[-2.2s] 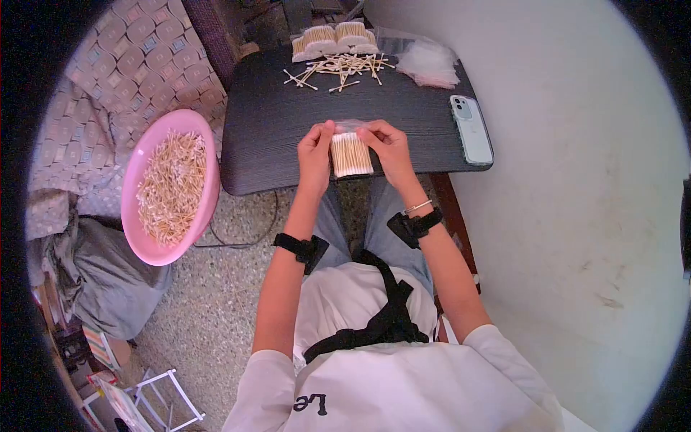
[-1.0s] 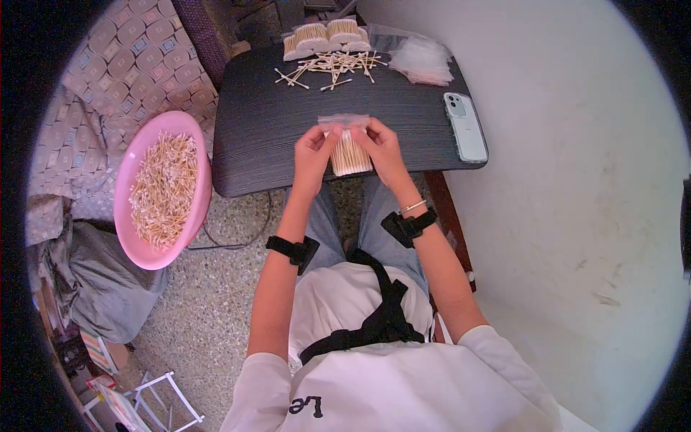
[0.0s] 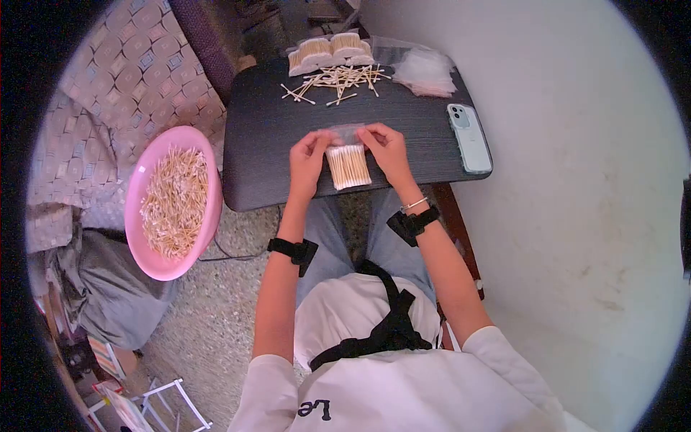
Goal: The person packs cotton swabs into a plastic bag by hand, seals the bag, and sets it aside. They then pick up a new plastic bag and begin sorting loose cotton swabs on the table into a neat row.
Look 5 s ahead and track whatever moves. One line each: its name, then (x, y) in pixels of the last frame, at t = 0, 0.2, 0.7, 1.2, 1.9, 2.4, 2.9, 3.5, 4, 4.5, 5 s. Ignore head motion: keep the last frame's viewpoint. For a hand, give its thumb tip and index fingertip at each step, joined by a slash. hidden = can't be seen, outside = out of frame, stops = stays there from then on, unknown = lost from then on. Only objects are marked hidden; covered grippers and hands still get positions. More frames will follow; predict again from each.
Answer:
left hand: (328, 134)/(334, 134) (325, 133)/(331, 133) (325, 134)/(327, 135) (327, 136)/(329, 136) (335, 141)/(335, 137) (337, 143)/(337, 141) (343, 146)/(341, 145) (334, 140)/(334, 138) (338, 138)/(336, 133) (328, 136)/(319, 132) (342, 145)/(342, 142)
right hand: (359, 133)/(357, 134) (362, 130)/(360, 131) (365, 130)/(364, 131) (365, 131)/(364, 133) (353, 138)/(355, 138) (352, 141)/(355, 139) (349, 145)/(351, 143) (354, 139)/(356, 137) (359, 134)/(359, 135) (357, 135)/(355, 136) (367, 127)/(362, 133)

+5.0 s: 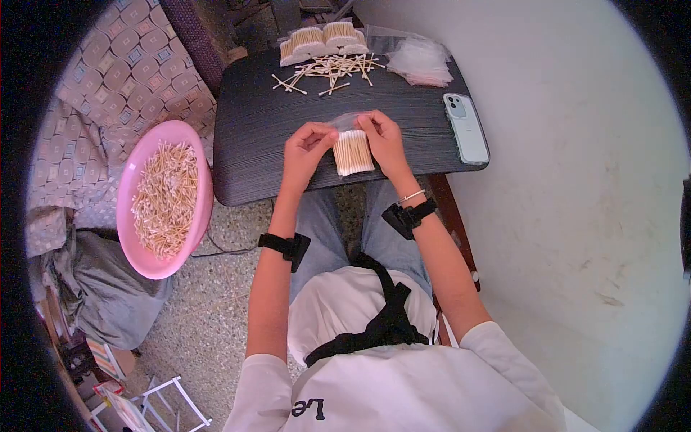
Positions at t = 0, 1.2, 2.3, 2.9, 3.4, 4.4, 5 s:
clear zip bag filled with cotton swabs: (352, 149) (337, 145) (348, 146) (351, 148) (348, 152) (338, 137) (337, 140)
left hand: (334, 136)/(334, 133) (320, 125)/(321, 130) (339, 134)/(334, 125) (339, 138)/(336, 130) (338, 134)/(332, 132) (329, 127)/(332, 118) (326, 133)/(329, 126)
right hand: (361, 117)/(356, 123) (352, 126)/(353, 129) (355, 120)/(358, 123) (355, 120)/(358, 125) (350, 124)/(353, 127) (329, 131)/(339, 120) (331, 133)/(337, 126)

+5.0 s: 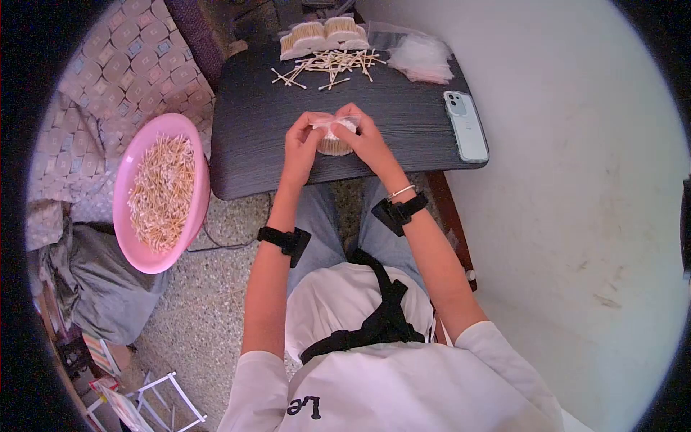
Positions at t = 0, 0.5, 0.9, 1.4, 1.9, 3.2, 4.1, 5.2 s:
right hand: (330, 127)/(336, 121) (337, 122)/(338, 124) (336, 124)/(340, 126) (340, 122)/(339, 119) (333, 128)/(336, 115) (347, 117)/(348, 121) stops

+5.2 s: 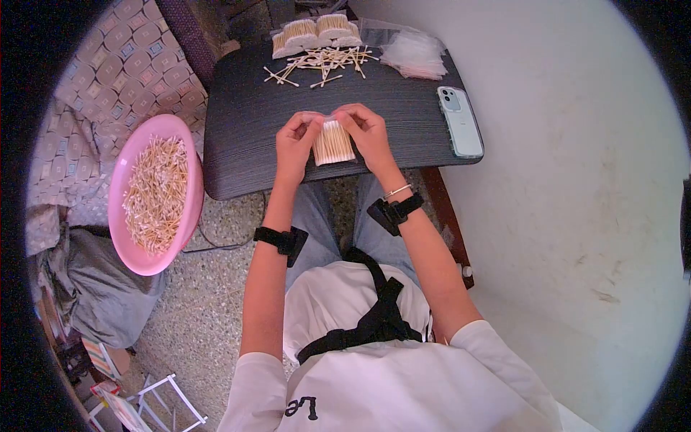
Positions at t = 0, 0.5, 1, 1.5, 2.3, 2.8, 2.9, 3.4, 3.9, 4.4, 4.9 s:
clear zip bag filled with cotton swabs: (333, 139) (335, 130) (336, 127) (337, 126) (337, 125) (339, 126) (338, 126) (341, 125) (343, 120) stops
left hand: (320, 121)/(322, 119) (328, 128)/(321, 111) (327, 133)/(314, 104) (337, 138)/(322, 105) (336, 140)/(324, 102) (341, 145)/(332, 108) (342, 146)/(332, 108) (346, 145)/(336, 109) (346, 137)/(330, 106) (347, 137)/(331, 107) (349, 135)/(336, 111)
right hand: (337, 116)/(335, 115) (336, 115)/(337, 108) (339, 111)/(340, 105) (340, 110)/(342, 106) (343, 108)/(343, 102) (343, 108)/(342, 104) (344, 108)/(342, 105) (345, 109)/(344, 104) (348, 106)/(352, 102) stops

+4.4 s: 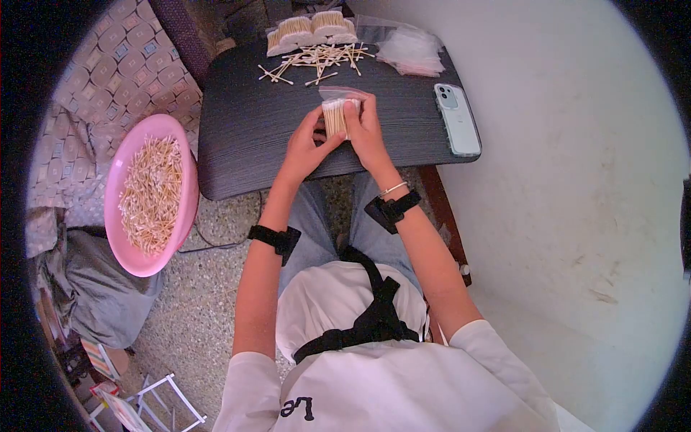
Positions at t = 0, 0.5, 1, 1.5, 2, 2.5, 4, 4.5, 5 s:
clear zip bag filled with cotton swabs: (340, 116) (337, 117) (332, 119) (335, 123) (333, 125) (331, 127) (320, 127) (349, 52) (312, 13)
left hand: (341, 135)/(326, 105) (344, 133)/(330, 109) (332, 125)/(328, 111) (330, 126)/(329, 106) (326, 120)/(330, 113) (327, 114)/(328, 117) (300, 111)/(305, 105) (308, 111)/(306, 99) (314, 119)/(320, 114)
right hand: (347, 102)/(349, 97) (343, 103)/(346, 99) (338, 107)/(342, 98) (329, 116)/(334, 107) (328, 116)/(334, 107) (338, 109)/(335, 109) (315, 137)/(324, 110) (349, 54)/(347, 54) (307, 14)/(321, 24)

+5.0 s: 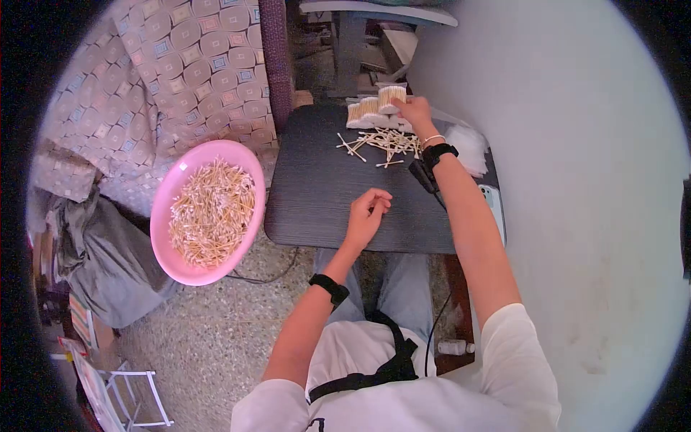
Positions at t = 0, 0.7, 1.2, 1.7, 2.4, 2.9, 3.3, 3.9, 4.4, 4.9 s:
empty clear zip bag: hidden hidden (463, 151) (419, 199) (401, 191) (398, 189) (396, 188) (403, 203) (404, 208) (409, 218)
left hand: (382, 199)/(388, 197) (382, 198)/(388, 198) (382, 198)/(389, 198) (401, 208)/(397, 198) (400, 212)/(397, 190) (392, 201)/(389, 189) (384, 199)/(379, 184) (383, 198)/(381, 190) (382, 198)/(382, 188) (387, 204)/(394, 201)
right hand: (388, 98)/(396, 109) (454, 148)/(459, 140) (464, 156)/(464, 152) (421, 220)/(426, 215) (411, 211)/(417, 206) (403, 213)/(414, 204) (412, 210)/(424, 197) (430, 201)/(430, 192) (441, 198)/(438, 191) (434, 199)/(439, 188)

